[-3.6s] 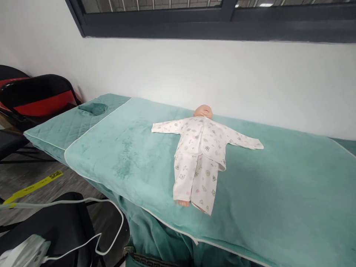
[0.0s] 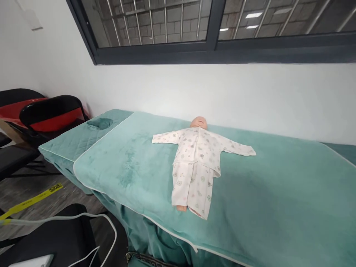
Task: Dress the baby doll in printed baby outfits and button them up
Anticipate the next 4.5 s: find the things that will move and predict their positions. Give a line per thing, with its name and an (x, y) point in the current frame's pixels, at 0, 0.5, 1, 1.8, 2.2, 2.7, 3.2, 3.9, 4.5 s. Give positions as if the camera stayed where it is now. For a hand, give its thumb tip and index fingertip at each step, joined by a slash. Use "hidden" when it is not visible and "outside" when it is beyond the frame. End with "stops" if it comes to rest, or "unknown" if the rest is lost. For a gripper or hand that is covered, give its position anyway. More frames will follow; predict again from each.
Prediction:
white baby outfit with teal print: hidden hidden (162, 210) (260, 176) (275, 182) stops

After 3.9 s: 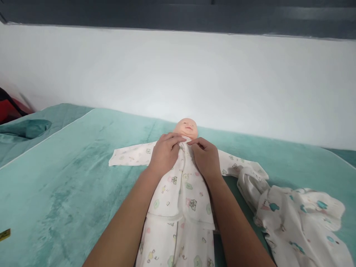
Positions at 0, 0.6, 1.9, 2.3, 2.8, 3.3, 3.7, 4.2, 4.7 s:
left hand: (176, 144)/(187, 142) (176, 142)/(187, 140) (176, 142)/(185, 141) (177, 142)/(188, 141) (177, 143)/(191, 140) (191, 151)/(194, 155) (192, 152)/(188, 156) (185, 154)/(191, 159) (188, 178)/(187, 183)
right hand: (195, 147)/(188, 148) (193, 142)/(191, 143) (186, 147)/(188, 145) (189, 147)/(189, 146) (195, 142)/(195, 144) (199, 138)/(200, 141) (198, 139)/(199, 141) (201, 138)/(202, 140) (202, 137)/(204, 141)

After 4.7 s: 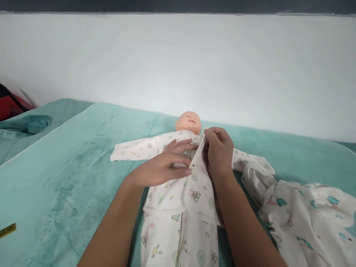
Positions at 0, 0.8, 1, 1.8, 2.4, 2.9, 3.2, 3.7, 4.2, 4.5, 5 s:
pastel-print baby shirt: (184, 182) (187, 181) (198, 181) (202, 178) (204, 178) (230, 180) (232, 183) (237, 183) (226, 156) (221, 156) (156, 173)
baby doll: (185, 165) (185, 165) (185, 165) (185, 165) (185, 165) (185, 165) (185, 165) (185, 165) (185, 165) (166, 165) (184, 162)
left hand: (191, 173)/(190, 178) (184, 152)/(173, 161) (168, 140)/(162, 150) (153, 143)/(161, 137) (146, 141)/(153, 135) (147, 141)/(154, 135) (147, 141)/(154, 135) (148, 145)/(156, 136) (146, 143)/(150, 137) (145, 143)/(150, 137) (145, 147)/(151, 140)
right hand: (205, 131)/(207, 136) (214, 130)/(217, 135) (216, 131)/(217, 135) (202, 137)/(205, 129) (202, 147)/(198, 130) (261, 175)/(253, 156) (258, 169)/(254, 161) (259, 167)/(256, 157) (154, 144)/(155, 147) (153, 148)/(153, 146) (169, 139)/(173, 139)

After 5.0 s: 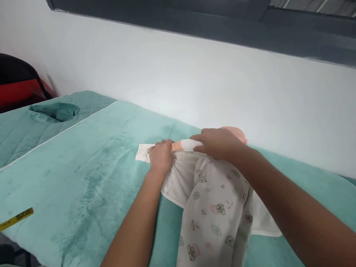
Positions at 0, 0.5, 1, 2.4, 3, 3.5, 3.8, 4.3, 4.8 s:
pastel-print baby shirt: (179, 178) (246, 202) (240, 200) (241, 201) (253, 218) stops
pastel-print baby pants: (216, 215) (216, 215) (216, 215) (216, 215) (213, 227) (216, 238) (216, 242) (211, 244) (207, 244)
baby doll: (220, 174) (202, 171) (205, 171) (187, 167) (193, 165) stops
left hand: (168, 151)/(173, 145) (162, 149)/(168, 144) (185, 152)/(194, 144) (235, 167)/(234, 158) (205, 162)/(194, 146) (203, 162)/(195, 155) (201, 165)/(192, 168) (198, 177)/(184, 182) (186, 196)/(179, 195)
right hand: (194, 149)/(197, 148) (216, 152)/(207, 145) (248, 172)/(242, 162) (265, 169)/(266, 166) (220, 169)/(216, 158) unknown

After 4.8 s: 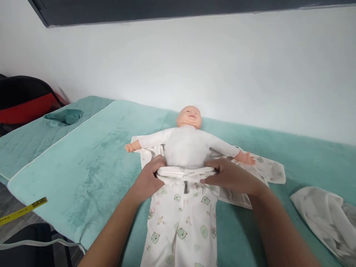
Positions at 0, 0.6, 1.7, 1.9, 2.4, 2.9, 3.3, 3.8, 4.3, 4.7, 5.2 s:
pastel-print baby pants: (182, 217) (184, 219) outside outside outside outside outside hidden hidden hidden hidden
left hand: (170, 178)/(162, 177) (165, 169)/(161, 173) (154, 203)/(150, 199) (156, 250)/(157, 219) (147, 239)/(149, 224) outside/(166, 253) outside/(177, 241) outside unknown
right hand: (203, 181)/(216, 178) (206, 182)/(217, 185) (202, 210)/(206, 218) (188, 255)/(196, 230) (198, 249)/(198, 242) outside/(195, 260) outside/(195, 260) outside unknown

